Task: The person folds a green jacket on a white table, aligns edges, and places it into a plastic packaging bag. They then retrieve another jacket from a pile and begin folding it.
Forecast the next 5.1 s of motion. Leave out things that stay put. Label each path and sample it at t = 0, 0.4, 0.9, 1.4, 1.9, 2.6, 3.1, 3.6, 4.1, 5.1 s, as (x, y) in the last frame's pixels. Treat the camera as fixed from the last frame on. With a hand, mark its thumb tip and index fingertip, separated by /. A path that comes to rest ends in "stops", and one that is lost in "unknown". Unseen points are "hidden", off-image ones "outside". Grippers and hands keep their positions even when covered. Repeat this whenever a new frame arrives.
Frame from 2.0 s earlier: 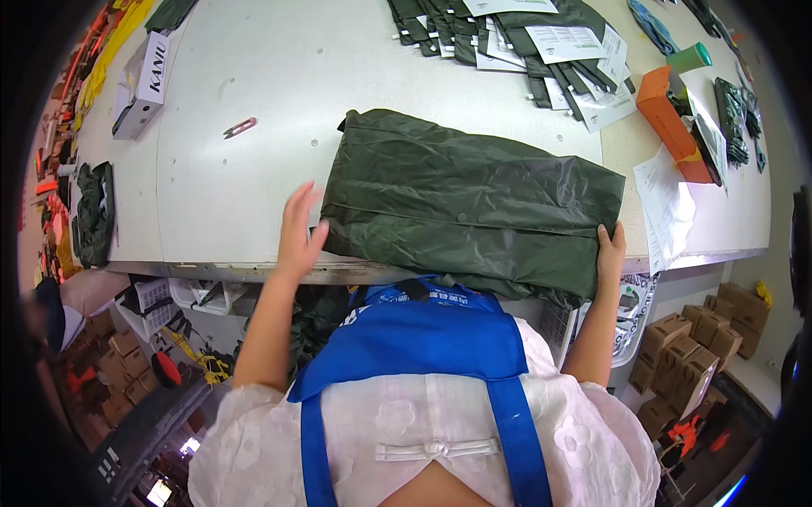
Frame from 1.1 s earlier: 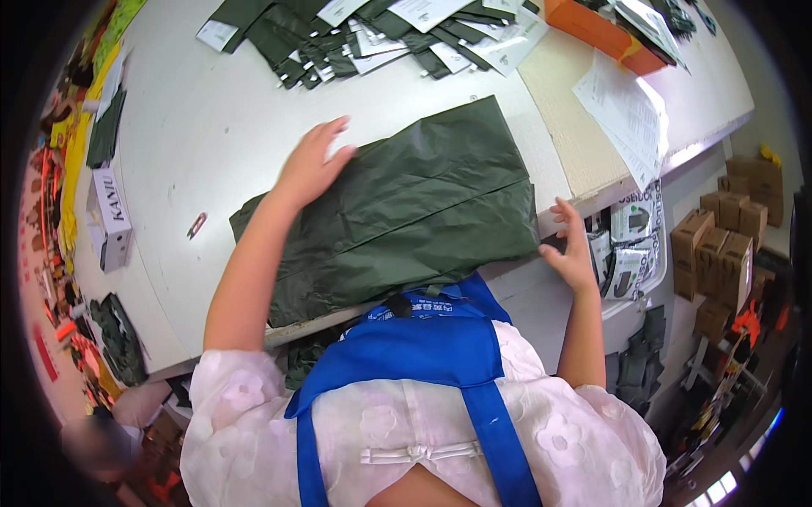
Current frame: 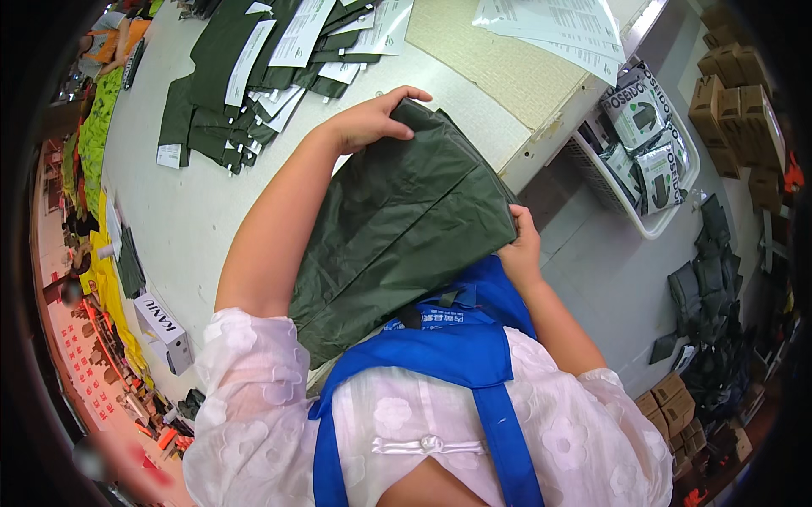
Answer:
dark green rain jacket: (400, 222) (410, 223) (406, 232) (362, 258) (365, 247) (367, 254) (365, 251) (328, 278) (406, 183) (395, 181)
left hand: (406, 137)/(431, 101) (424, 133)/(443, 94) (435, 134)/(434, 101) (258, 293)/(245, 281) (276, 273)/(276, 276) (349, 317)/(326, 293) (338, 285)/(304, 264) (273, 328)/(265, 299) (421, 275)/(358, 228) (359, 238)/(360, 224)
right hand: (494, 225)/(505, 213) (504, 223)/(517, 217) (559, 197)/(555, 183) (459, 133)/(482, 122) (431, 82)/(446, 72) (429, 144)/(420, 109) (413, 137)/(400, 103) (345, 240)/(336, 223) (407, 187)/(383, 191) (463, 140)/(466, 137)

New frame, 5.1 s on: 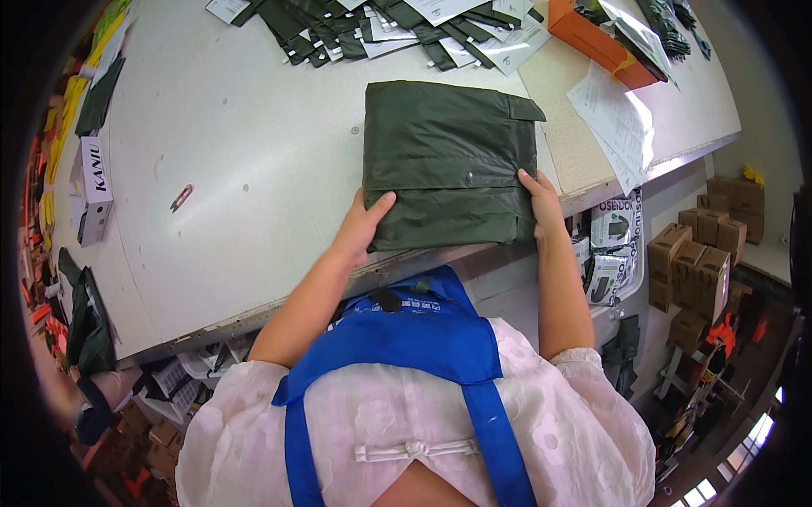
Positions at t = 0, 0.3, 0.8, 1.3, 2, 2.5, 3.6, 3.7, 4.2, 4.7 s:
dark green rain jacket: (448, 165) (432, 146) (413, 137) (411, 140) (383, 160) (379, 183) (378, 176) (376, 184) (348, 203) (342, 263)
left hand: (393, 193)/(384, 182) (318, 185)/(373, 174) (396, 201)/(406, 188) (406, 202)/(418, 196) (343, 210)/(375, 209) (355, 239)/(346, 217) (368, 233)/(357, 206) (384, 236)/(373, 217) (396, 232)/(412, 232) (300, 254)/(304, 222)
right hand: (523, 168)/(517, 166) (507, 155)/(503, 157) (485, 157)/(482, 157) (476, 167)/(476, 167) (460, 131)/(451, 139) (454, 191)/(450, 158) (434, 160)/(430, 148) (427, 163)/(416, 133) (407, 255)/(374, 182) (412, 279)/(378, 201)

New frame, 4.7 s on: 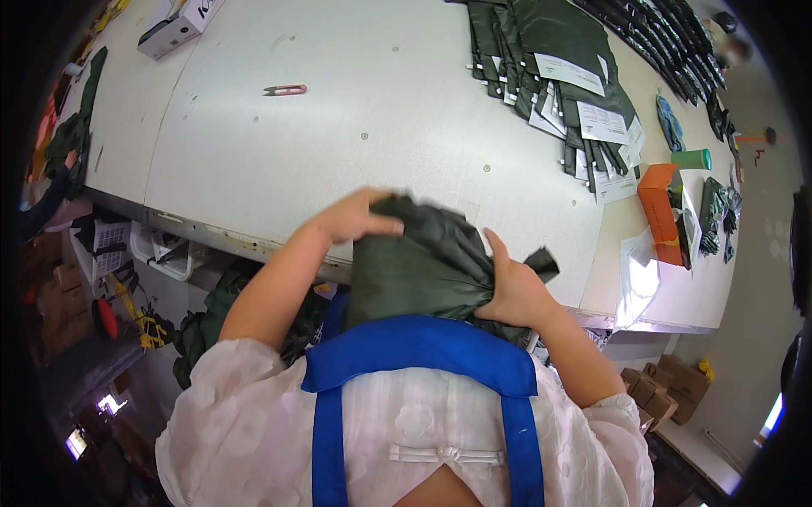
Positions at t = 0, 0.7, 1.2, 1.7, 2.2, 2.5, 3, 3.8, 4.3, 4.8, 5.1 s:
dark green rain jacket: (429, 266) (503, 230) (511, 222) (448, 258) (472, 223) (396, 273) (440, 222) (440, 229) (445, 219) (457, 208) (468, 224)
green packaging pouch with clear printed side: hidden outside (428, 35) (344, 180) (341, 193) (344, 174) (348, 163) (337, 167) (394, 144) (444, 116) (456, 125)
left hand: (402, 235)/(416, 210) (457, 31)/(453, 19) (453, 111)/(457, 98) (430, 216)/(444, 191) (344, 245)/(358, 227) (333, 226)/(349, 204) (359, 242)/(358, 233) (413, 203)/(410, 183) (390, 203)/(403, 179) (400, 207)/(405, 170) (412, 230)/(419, 195)
right hand: (479, 313)/(486, 239) (517, 280)/(538, 257) (524, 269)/(534, 250) (496, 303)/(498, 262) (505, 270)/(513, 246) (457, 295)/(451, 266) (471, 246)/(481, 232) (452, 262)/(464, 227) (463, 247)/(473, 214) (470, 214)/(471, 205) (492, 202)/(479, 190)

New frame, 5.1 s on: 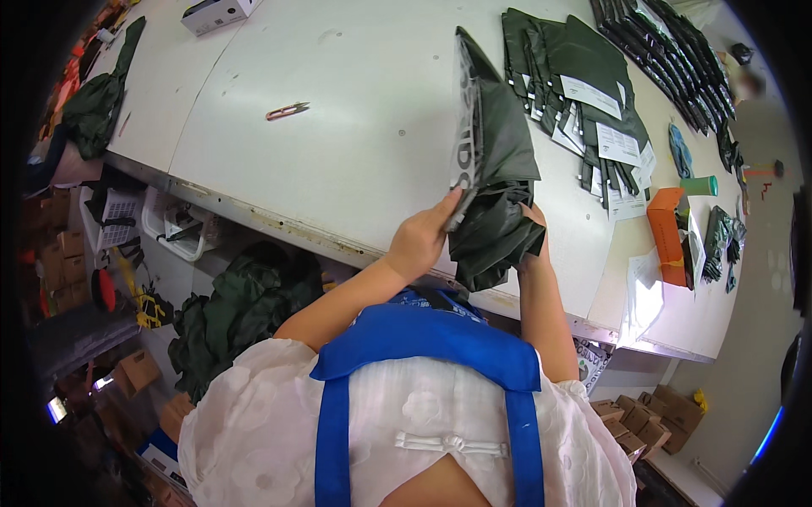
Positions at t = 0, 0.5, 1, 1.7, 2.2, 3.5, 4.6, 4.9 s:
dark green rain jacket: (492, 222) (501, 219) (500, 211) (482, 226) (489, 221) (478, 213) (458, 235) (462, 221)
green packaging pouch with clear printed side: (492, 127) (509, 124) (507, 129) (476, 159) (487, 150) (472, 147) (441, 159) (447, 141)
left hand: (441, 222)/(454, 187) (440, 213)/(452, 173) (481, 241)/(481, 214) (461, 214)/(458, 193) (471, 210)/(451, 198) (453, 229)/(454, 178) (444, 238)/(419, 198) (432, 209)/(433, 158)
right hand: (517, 202)/(505, 191) (523, 189)/(509, 178) (536, 188)/(508, 176) (500, 192)/(506, 186) (518, 198)/(516, 201) (466, 199)/(474, 176) unknown

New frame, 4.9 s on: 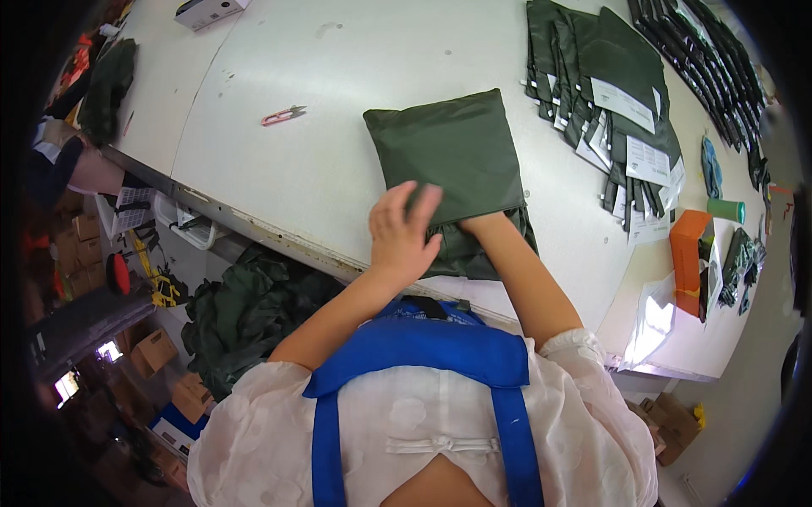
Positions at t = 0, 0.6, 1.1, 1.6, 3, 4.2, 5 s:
dark green rain jacket: (463, 247) (474, 259) (492, 244) (520, 258) (516, 246) (491, 245) (488, 242)
green packaging pouch with clear printed side: (448, 158) (441, 175) (437, 172) (441, 262) (470, 236) (438, 236) (418, 238)
left hand: (431, 233)/(431, 183) (445, 226)/(464, 205) (479, 206)/(483, 194) (522, 218)/(525, 175) (525, 196)/(535, 203) (514, 192)/(506, 185) (465, 184)/(454, 160)
right hand: (434, 188)/(438, 156) (517, 250)/(512, 241) (529, 253)/(526, 241) (532, 231)/(540, 199) (522, 242)/(531, 224) (510, 226)/(519, 224) (509, 219)/(511, 209)

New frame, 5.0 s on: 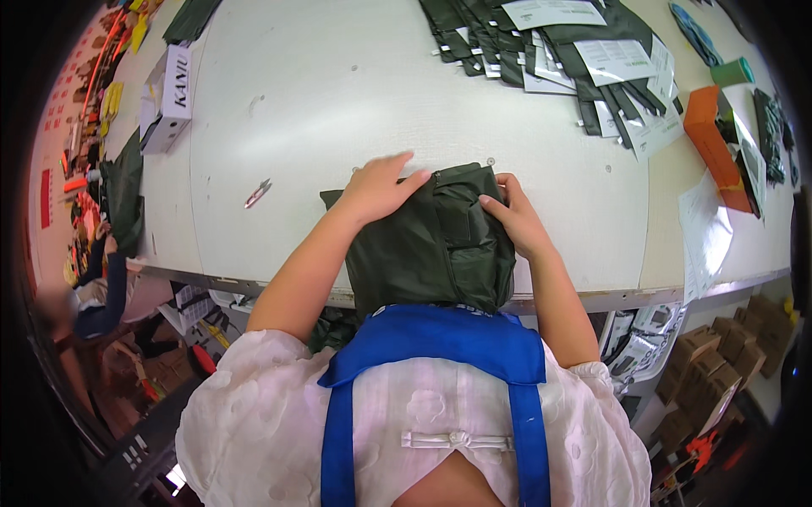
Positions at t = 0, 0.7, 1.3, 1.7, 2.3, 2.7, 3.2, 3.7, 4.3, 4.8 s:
dark green rain jacket: (472, 228) (477, 252) (484, 261) (483, 244) (457, 254) (458, 275) (460, 275) (426, 218) (464, 231) (463, 237)
green packaging pouch with clear printed side: (400, 251) (392, 250) (402, 242) (416, 184) (397, 190) (416, 206) (433, 193) (499, 253) (504, 277) (504, 275)
left hand: (423, 182)/(410, 162) (445, 238)/(434, 233) (465, 229)/(460, 220) (410, 260)/(412, 240) (413, 263)/(403, 231) (416, 281)/(399, 246) (427, 276)/(395, 232) (407, 198)/(406, 185) (437, 231)/(436, 215) (429, 207)/(437, 199)
right hand: (481, 197)/(484, 184) (485, 205)/(484, 203) (477, 203)/(496, 199) (522, 188)/(514, 183) (486, 195)/(489, 197) (487, 250)/(498, 230) (497, 254)/(510, 235) (463, 224)/(467, 198) (471, 212)/(470, 162) (484, 214)/(482, 186)

